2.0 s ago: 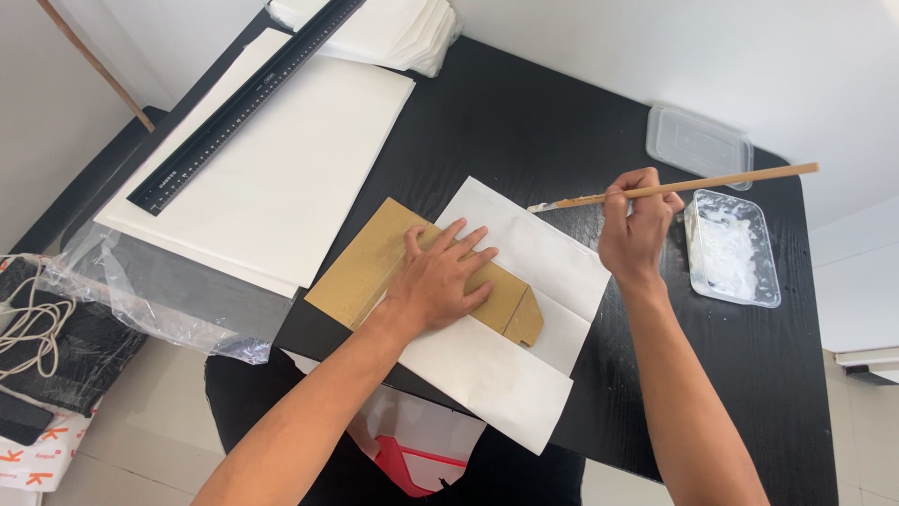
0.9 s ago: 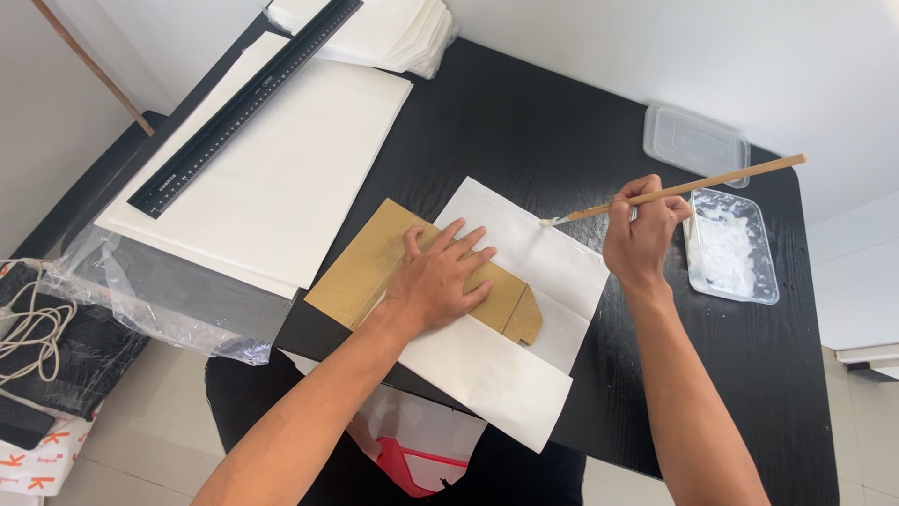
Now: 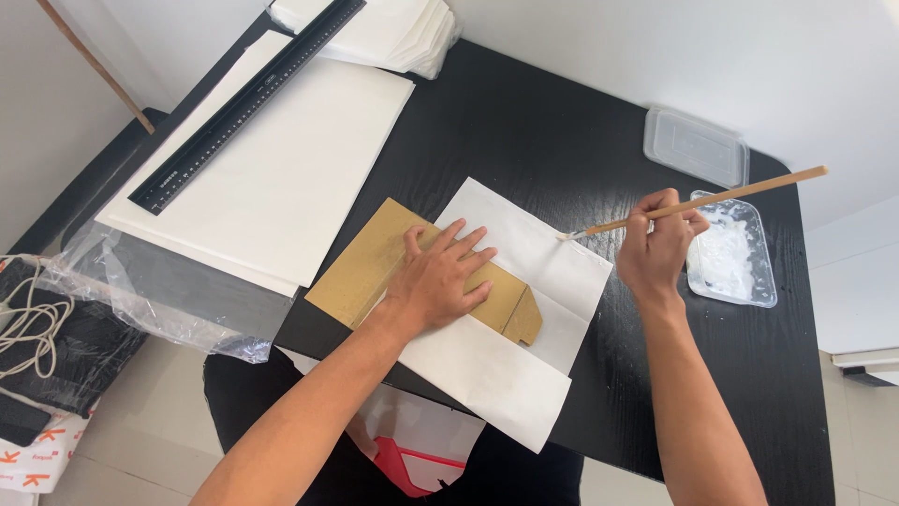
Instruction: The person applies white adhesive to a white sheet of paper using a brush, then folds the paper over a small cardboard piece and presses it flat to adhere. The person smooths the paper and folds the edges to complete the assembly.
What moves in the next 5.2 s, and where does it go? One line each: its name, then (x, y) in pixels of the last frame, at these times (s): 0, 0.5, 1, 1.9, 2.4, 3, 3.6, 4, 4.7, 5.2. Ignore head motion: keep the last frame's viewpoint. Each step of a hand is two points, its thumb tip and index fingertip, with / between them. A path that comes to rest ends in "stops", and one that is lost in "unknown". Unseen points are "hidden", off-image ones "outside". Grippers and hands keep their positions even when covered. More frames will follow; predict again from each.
long wooden glue brush: (694, 204) (710, 216) (723, 221) (748, 240) (756, 249) (758, 249) (767, 248) (765, 256) (746, 246) (755, 244)
right hand: (639, 217)/(636, 216) (652, 225)/(649, 226) (661, 228)/(659, 229) (684, 240)/(682, 244) (700, 251)/(690, 257) (700, 253)/(689, 256) (692, 242)/(687, 247) (699, 254)/(697, 256) (679, 237)/(672, 241) (689, 236)/(680, 240)

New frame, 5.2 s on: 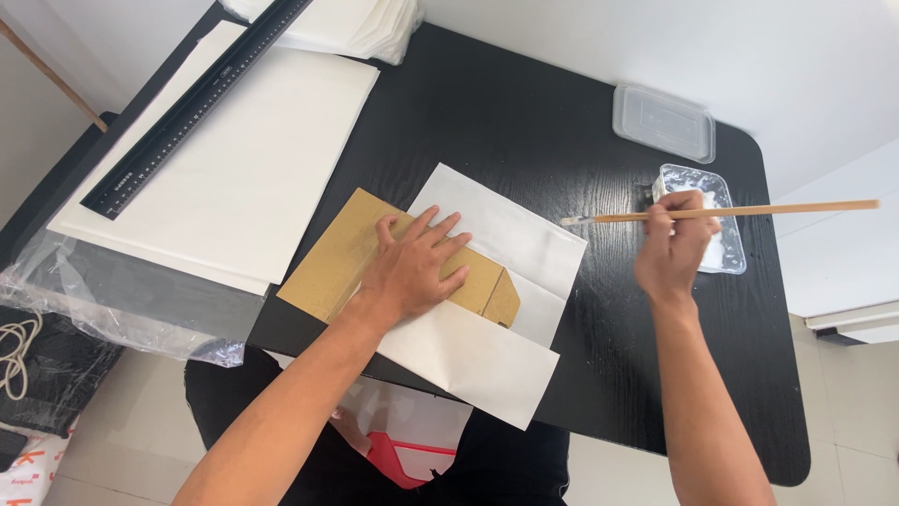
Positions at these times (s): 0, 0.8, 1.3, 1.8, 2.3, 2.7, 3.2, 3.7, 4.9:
long wooden glue brush: (721, 212) (653, 195) (593, 167) (564, 153) (622, 184) (670, 202) (676, 196) (666, 194) (716, 224)
right hand: (658, 209)/(650, 213) (600, 187)/(597, 185) (534, 166)/(535, 165) (511, 151)/(510, 158) (567, 176)/(566, 183) (610, 193)/(609, 200) (613, 190)/(611, 197) (604, 192)/(602, 197) (655, 225)/(650, 233)

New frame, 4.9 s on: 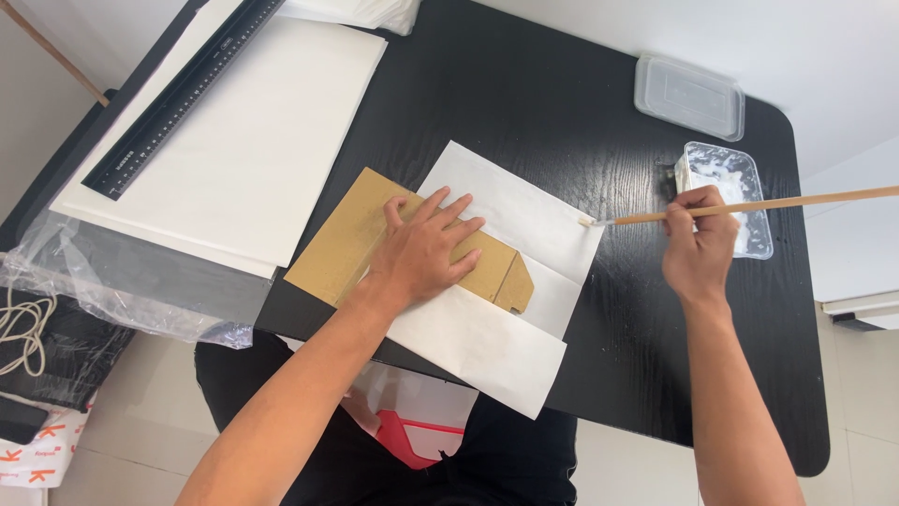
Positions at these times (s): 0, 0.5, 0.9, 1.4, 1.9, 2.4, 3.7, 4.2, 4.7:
long wooden glue brush: (744, 207) (762, 211) (764, 214) (749, 221) (767, 217) (760, 215) (847, 278) (789, 304) (781, 299)
creased white paper sheet: (492, 277) (491, 278) (490, 277) (491, 277) (490, 277) (490, 276) (489, 281) (489, 292) (486, 297)
left hand: (477, 250)/(481, 224) (476, 250)/(481, 224) (476, 250)/(481, 224) (476, 250)/(480, 225) (475, 250)/(481, 223) (474, 249)/(480, 224) (480, 253)/(472, 243) (481, 262)/(470, 249) (473, 260)/(466, 253)
right hand: (677, 207)/(672, 215) (705, 206)/(700, 215) (707, 211)/(700, 221) (685, 215)/(678, 217) (694, 217)/(688, 219) (696, 219)/(690, 224) (802, 258)/(794, 241) (759, 299)/(792, 263) (700, 366)/(709, 348)

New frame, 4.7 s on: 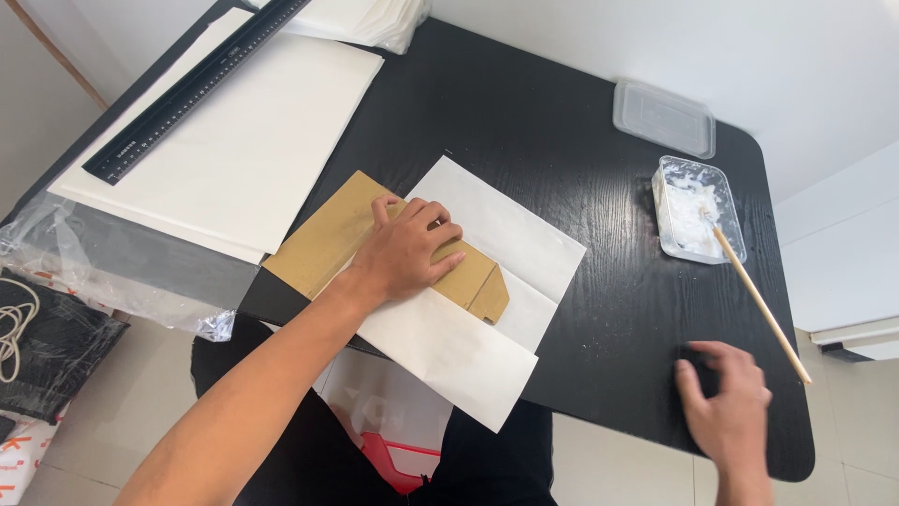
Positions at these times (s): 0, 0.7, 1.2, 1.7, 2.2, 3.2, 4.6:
creased white paper sheet: (471, 290) (469, 287) (471, 287) (474, 288) (459, 295) (450, 297) (439, 303)
left hand: (459, 253)/(452, 247) (461, 255)/(455, 240) (461, 253)/(455, 241) (460, 250)/(452, 237) (451, 247)/(431, 259) (415, 329)/(411, 312) (435, 366)/(428, 315)
right hand: (683, 368)/(691, 350) (597, 327)/(570, 301) (604, 319)/(571, 297) (605, 263)/(620, 206) (603, 233)/(606, 200) (605, 205)/(564, 218) (468, 262)/(471, 258)

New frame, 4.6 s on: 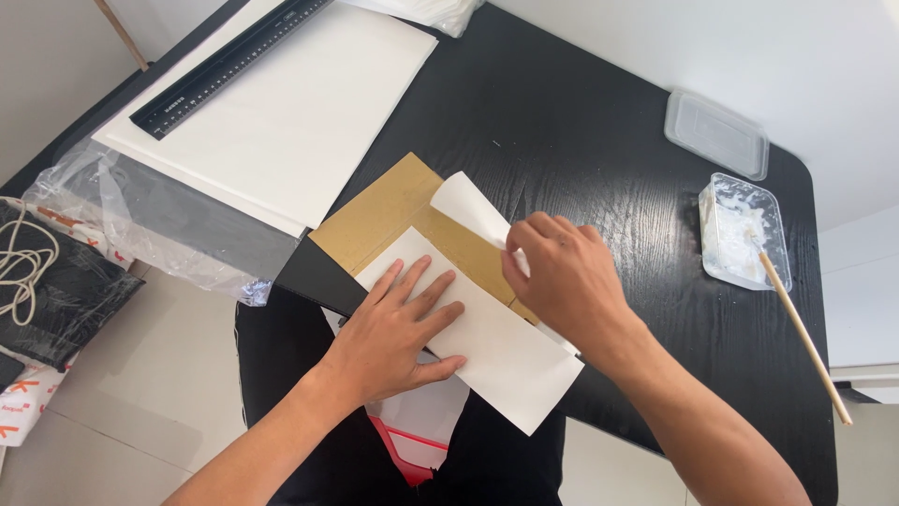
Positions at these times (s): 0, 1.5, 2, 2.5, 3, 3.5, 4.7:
creased white paper sheet: (478, 298) (512, 261) (515, 261) (514, 258) (521, 261) (516, 259) (512, 257)
brown cardboard template: (424, 238) (448, 215) (448, 215) (449, 215) (460, 216) (452, 213) (452, 220)
left hand: (470, 362)/(464, 308) (482, 315)/(476, 278) (479, 324)/(483, 292) (524, 365)/(487, 296) (552, 411)/(499, 296) (482, 317)/(483, 292) (496, 304)/(495, 276)
right hand: (512, 258)/(514, 255) (585, 178)/(584, 178) (587, 182)/(584, 181) (585, 180)/(583, 179) (585, 179)/(582, 178) (562, 186)/(566, 189) (519, 257)/(520, 254)

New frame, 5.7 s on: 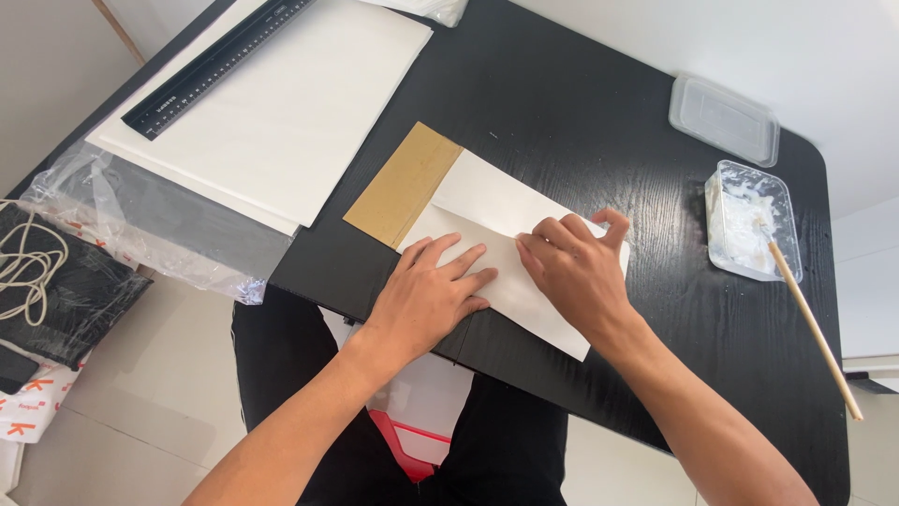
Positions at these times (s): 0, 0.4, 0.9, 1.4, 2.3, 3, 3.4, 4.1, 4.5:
creased white paper sheet: (511, 253) (511, 253) (511, 254) (512, 253) (514, 256) (485, 291) (486, 296) (498, 262) (496, 260)
brown cardboard template: (449, 215) (451, 215) (450, 216) (451, 215) (451, 214) (466, 229) (465, 232) (486, 206) (486, 205)
left hand: (492, 301)/(492, 273) (493, 302)/(493, 273) (493, 302)/(491, 274) (513, 277)/(509, 237) (486, 269)/(482, 225) (455, 274)/(433, 202) (448, 280)/(436, 211) (493, 298)/(495, 257) (494, 295)/(492, 263)
right hand: (526, 244)/(527, 246) (519, 253)/(522, 254) (510, 263)/(517, 267) (503, 278)/(502, 240) (545, 360)/(579, 297) (537, 323)/(517, 292) (476, 256)/(459, 224) (486, 206)/(486, 160) (487, 204)/(486, 157)

